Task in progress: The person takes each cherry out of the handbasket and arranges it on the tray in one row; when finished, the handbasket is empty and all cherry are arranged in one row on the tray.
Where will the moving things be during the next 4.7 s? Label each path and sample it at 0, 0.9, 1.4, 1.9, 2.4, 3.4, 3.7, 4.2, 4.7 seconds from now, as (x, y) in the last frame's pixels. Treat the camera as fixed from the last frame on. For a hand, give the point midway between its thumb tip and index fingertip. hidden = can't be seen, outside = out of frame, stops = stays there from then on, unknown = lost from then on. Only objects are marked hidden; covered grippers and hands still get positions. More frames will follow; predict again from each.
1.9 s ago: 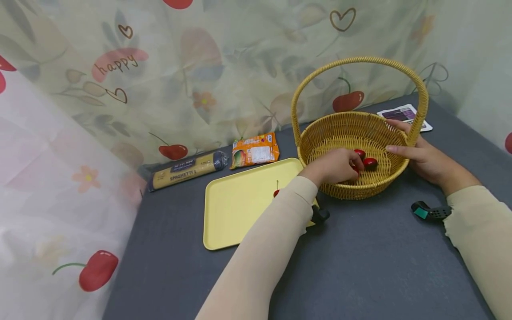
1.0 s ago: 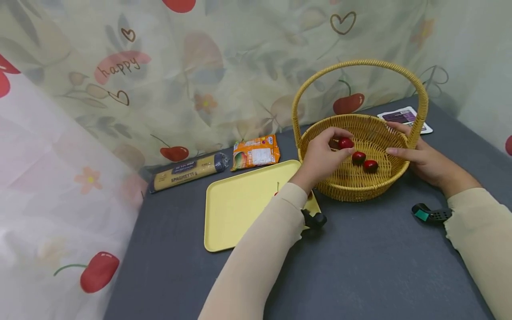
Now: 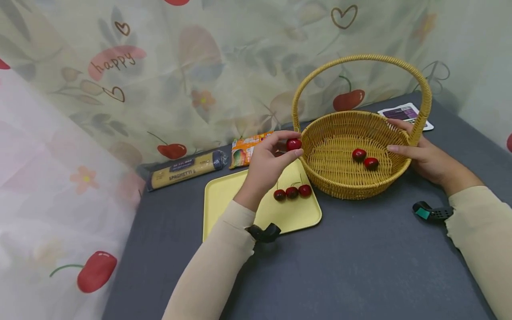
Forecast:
red cherry: (294, 144) (263, 183) (264, 195) (267, 198) stops
left hand: (299, 144) (267, 182) (267, 193) (269, 196) (270, 196) (258, 179) (254, 167) (275, 150) (302, 134)

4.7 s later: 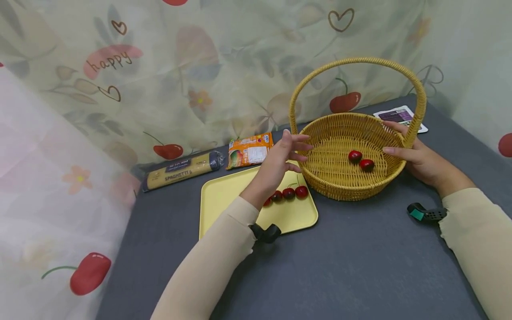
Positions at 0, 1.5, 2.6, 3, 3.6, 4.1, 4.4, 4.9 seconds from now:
red cherry: (354, 156) (354, 156) (350, 161) (351, 154) (349, 139) (325, 139) (312, 148) (278, 162)
left hand: (299, 135) (354, 130) (348, 163) (351, 155) (351, 139) (328, 138) (315, 146) (282, 159)

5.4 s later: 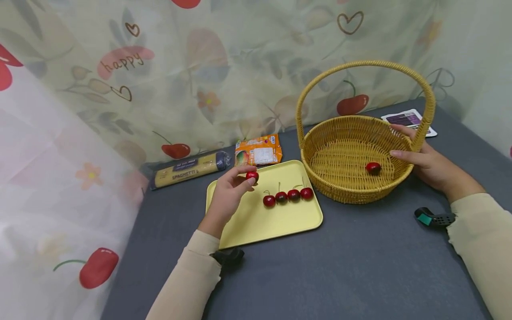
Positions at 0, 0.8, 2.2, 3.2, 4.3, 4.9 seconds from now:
red cherry: (252, 177) (252, 200) (256, 202) stops
left hand: (256, 174) (257, 197) (260, 200) (245, 181) (279, 156) (294, 150)

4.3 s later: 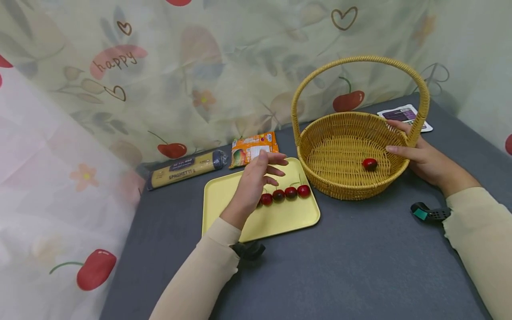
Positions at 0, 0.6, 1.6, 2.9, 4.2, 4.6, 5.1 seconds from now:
red cherry: (370, 164) (370, 164) (370, 164) (369, 165) (356, 142) (338, 148) (311, 157)
left hand: (275, 154) (290, 148) (351, 132) (373, 170) (360, 143) (344, 147) (317, 154)

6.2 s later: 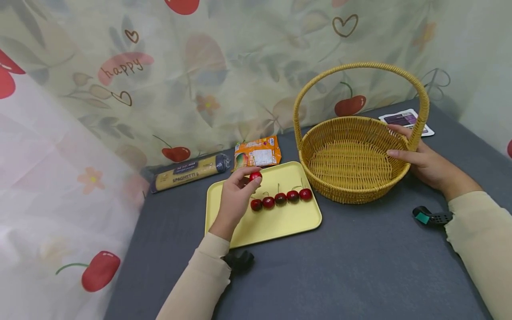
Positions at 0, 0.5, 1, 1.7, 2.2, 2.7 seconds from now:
red cherry: (255, 177) (239, 188) (242, 202) (244, 207) (245, 207) hidden
left hand: (261, 173) (245, 183) (247, 197) (250, 203) (251, 204) unknown

